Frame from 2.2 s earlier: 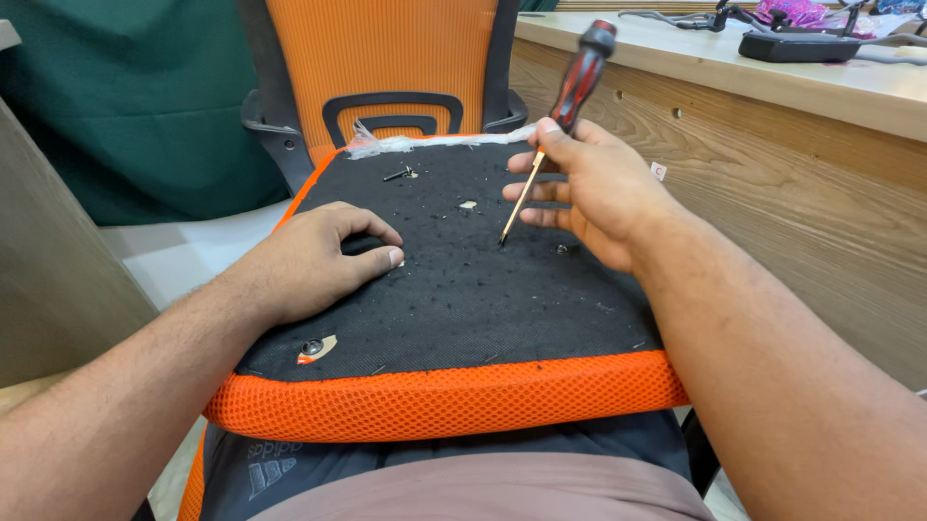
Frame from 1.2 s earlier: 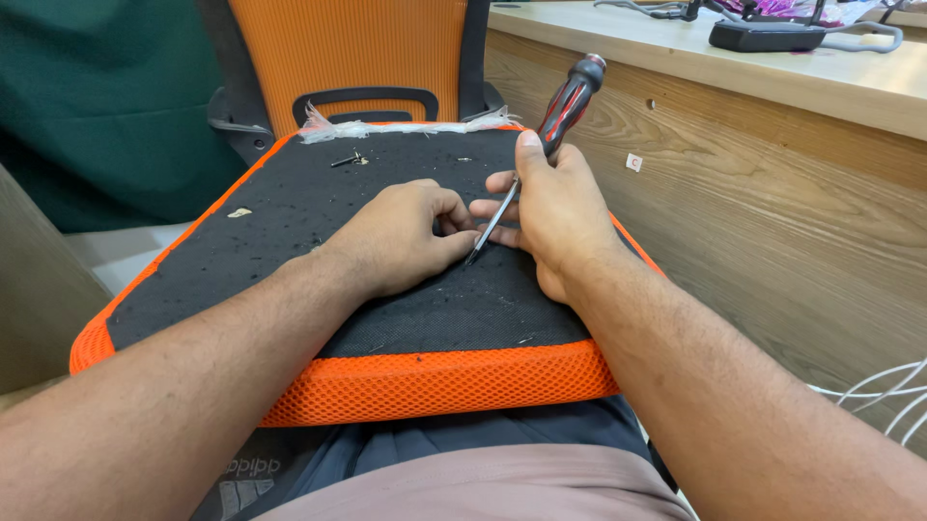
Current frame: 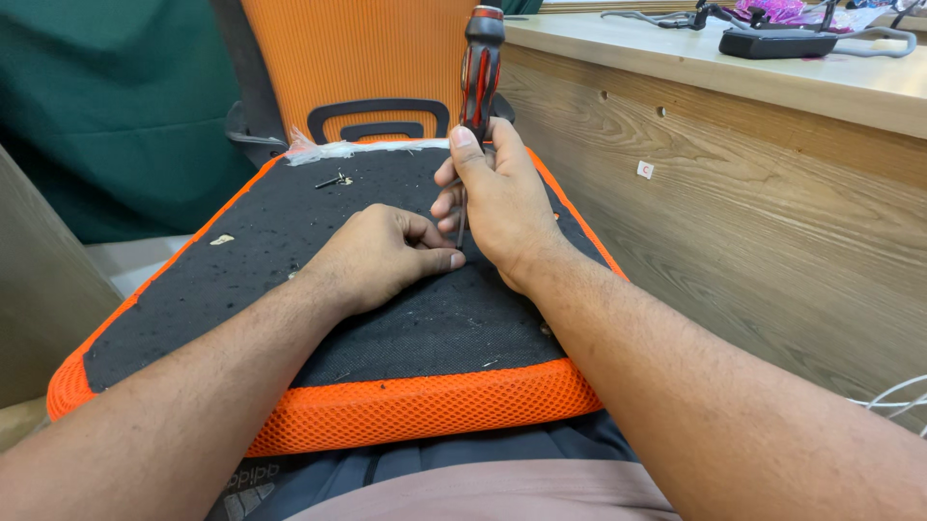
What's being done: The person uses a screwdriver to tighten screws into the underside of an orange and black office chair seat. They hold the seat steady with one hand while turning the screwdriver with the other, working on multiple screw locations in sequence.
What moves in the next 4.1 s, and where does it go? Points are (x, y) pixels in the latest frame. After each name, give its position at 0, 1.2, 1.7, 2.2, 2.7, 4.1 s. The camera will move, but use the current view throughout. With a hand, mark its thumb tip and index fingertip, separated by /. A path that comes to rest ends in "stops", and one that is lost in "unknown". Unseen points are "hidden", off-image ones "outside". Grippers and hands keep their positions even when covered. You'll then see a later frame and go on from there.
left hand: (460, 263)/(442, 268) (469, 261)/(443, 268) (472, 237)/(457, 243) (467, 225)/(467, 221) stops
right hand: (459, 129)/(454, 141) (462, 136)/(444, 149) (469, 140)/(438, 172) (459, 150)/(433, 185) (442, 162)/(421, 185) (442, 173)/(417, 184)

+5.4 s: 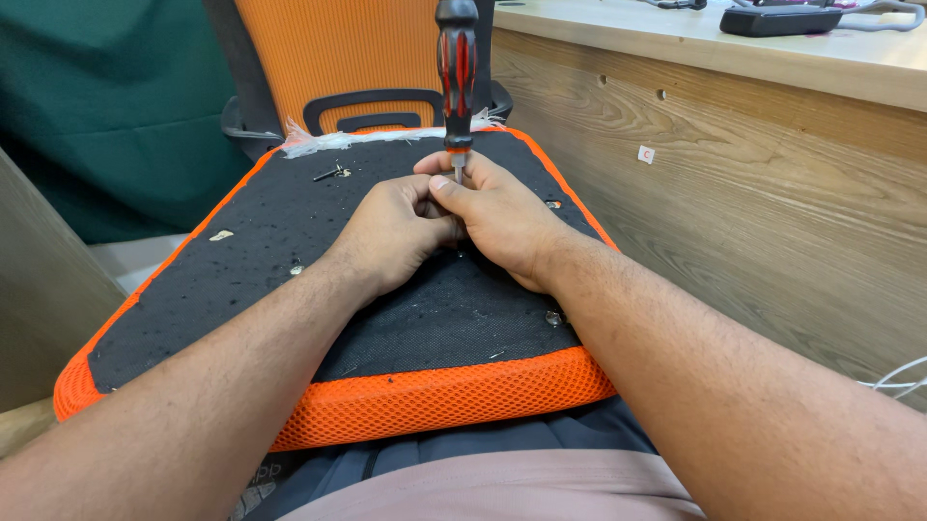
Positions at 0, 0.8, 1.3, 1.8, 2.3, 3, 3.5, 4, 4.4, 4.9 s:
red and black screwdriver: (458, 107) (453, 108) (431, 114) (439, 109) (447, 108) (447, 111) (446, 109) (452, 108) (436, 111) (451, 108)

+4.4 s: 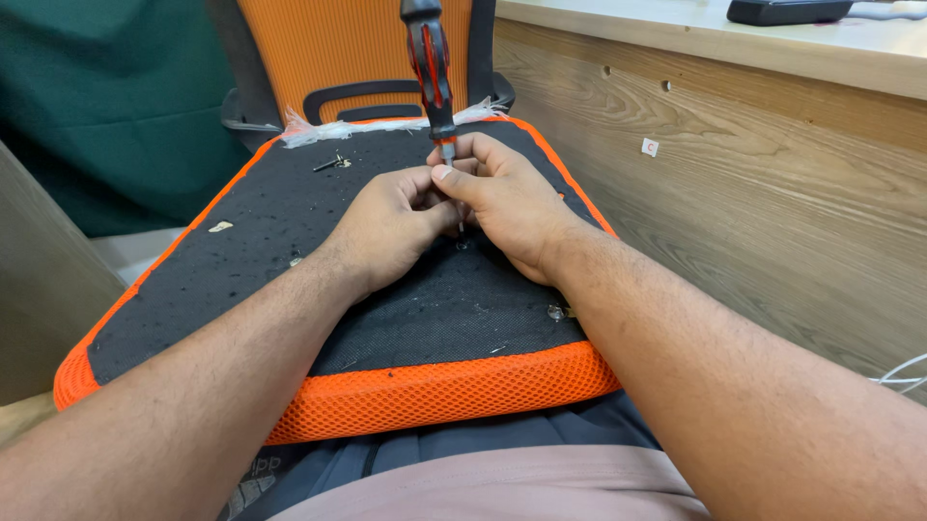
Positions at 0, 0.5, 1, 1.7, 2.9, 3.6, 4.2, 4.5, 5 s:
red and black screwdriver: (437, 101) (453, 97) (445, 106) (453, 101) (463, 99) (449, 98) (462, 97) (485, 97) (487, 102)
left hand: (462, 204)/(468, 199) (475, 208)/(472, 204) (480, 238)/(445, 246) (455, 244)/(437, 227) (449, 244)/(433, 218) (452, 243)/(432, 211) (450, 243)/(436, 218) stops
right hand: (440, 167)/(431, 164) (445, 165)/(433, 164) (440, 178)/(434, 174) (445, 165)/(440, 178) (451, 176)/(444, 178) (450, 177)/(439, 181) (455, 178)/(447, 180) (451, 181)/(456, 178) (462, 179)/(454, 178)

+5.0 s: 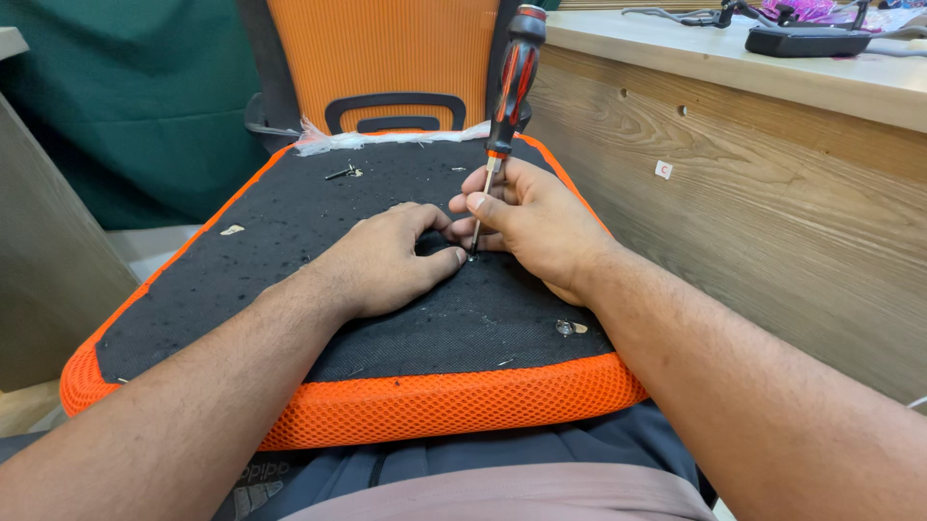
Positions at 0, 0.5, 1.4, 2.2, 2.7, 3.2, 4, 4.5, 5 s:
red and black screwdriver: (504, 122) (500, 115) (493, 120) (481, 120) (489, 126) (490, 116) (489, 120) stops

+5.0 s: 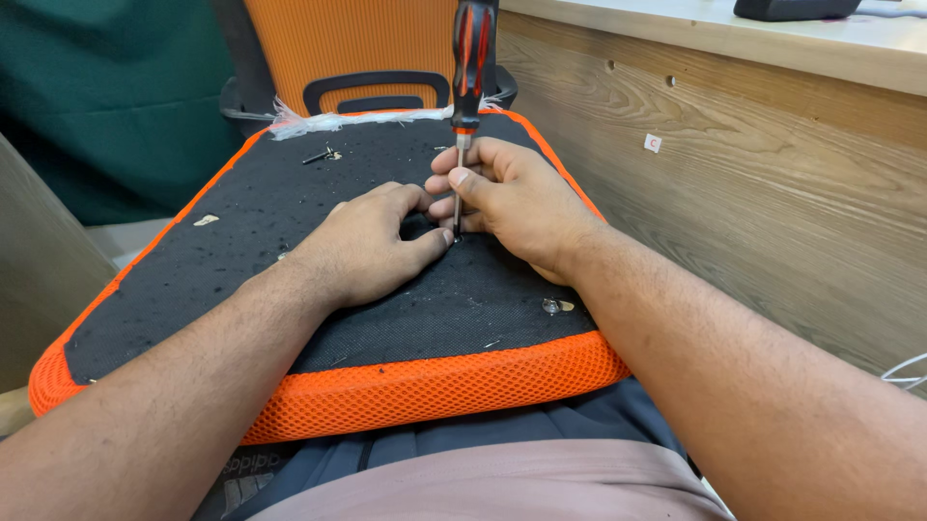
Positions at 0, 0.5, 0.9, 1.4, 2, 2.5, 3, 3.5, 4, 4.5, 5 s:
red and black screwdriver: (466, 98) (461, 88) (460, 89) (472, 89) (474, 88) (466, 89) (470, 91) (457, 86) (504, 86) (455, 88) (389, 101)
orange and black chair seat: (352, 271) (355, 268) (355, 269) (354, 268) (352, 267) (352, 271) (356, 270) (372, 272) (439, 259) (460, 254) (458, 256)
left hand: (441, 239)/(424, 219) (445, 239)/(429, 217) (445, 239)/(429, 218) (446, 238)/(431, 217) (445, 237)/(430, 218) (447, 237)/(426, 211) (398, 219)/(383, 203) (249, 221)/(189, 214) (323, 215)/(282, 207) (379, 245)/(368, 236) (364, 246)/(360, 235)
right hand: (453, 170)/(438, 171) (453, 168)/(438, 173) (451, 171)/(444, 174) (450, 177)/(451, 179) (450, 174)/(452, 175) (450, 168)/(439, 172) (442, 178)/(447, 178) (444, 175)/(443, 172) (500, 170)/(517, 169) (406, 162)/(404, 169) (363, 186)/(366, 187)

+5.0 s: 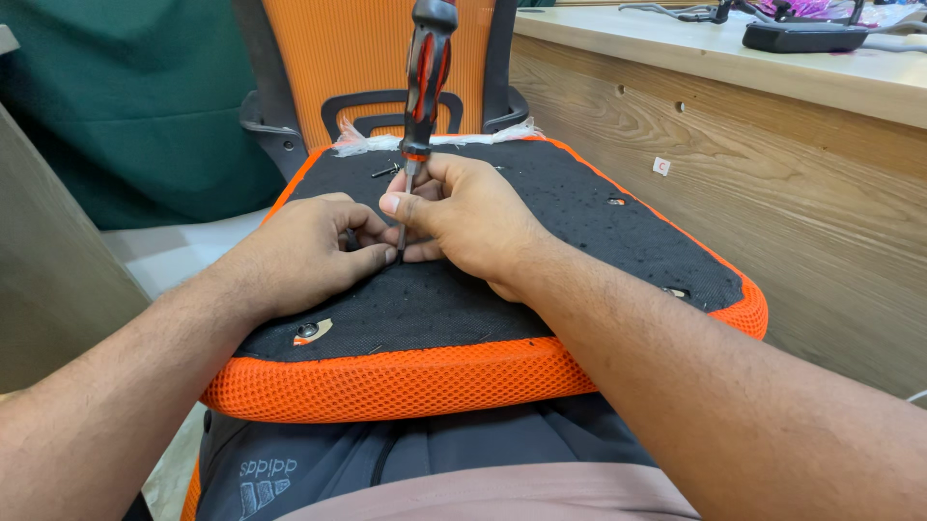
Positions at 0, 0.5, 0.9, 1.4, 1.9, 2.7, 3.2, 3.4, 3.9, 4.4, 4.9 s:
red and black screwdriver: (419, 122) (388, 118) (387, 120) (396, 125) (419, 122) (413, 120) (372, 116) (354, 117) (382, 110) (374, 115) (375, 112)
left hand: (384, 259)/(380, 248) (396, 261)/(374, 261) (393, 264)/(387, 259) (382, 267)/(365, 270) (365, 302)/(365, 255) (391, 251)/(378, 255) (390, 254)/(377, 255) (390, 256)/(371, 264) (390, 250)/(371, 258) (394, 234)/(394, 235) (399, 239)/(389, 239)
right hand: (389, 201)/(391, 202) (367, 198)/(372, 200) (370, 202)/(370, 203) (369, 203)/(369, 204) (393, 193)/(392, 195) (389, 194)/(387, 192) (370, 196)/(384, 192) (352, 195)/(374, 190) (366, 190)/(378, 192) (374, 187)/(367, 191) (358, 122)/(348, 134)

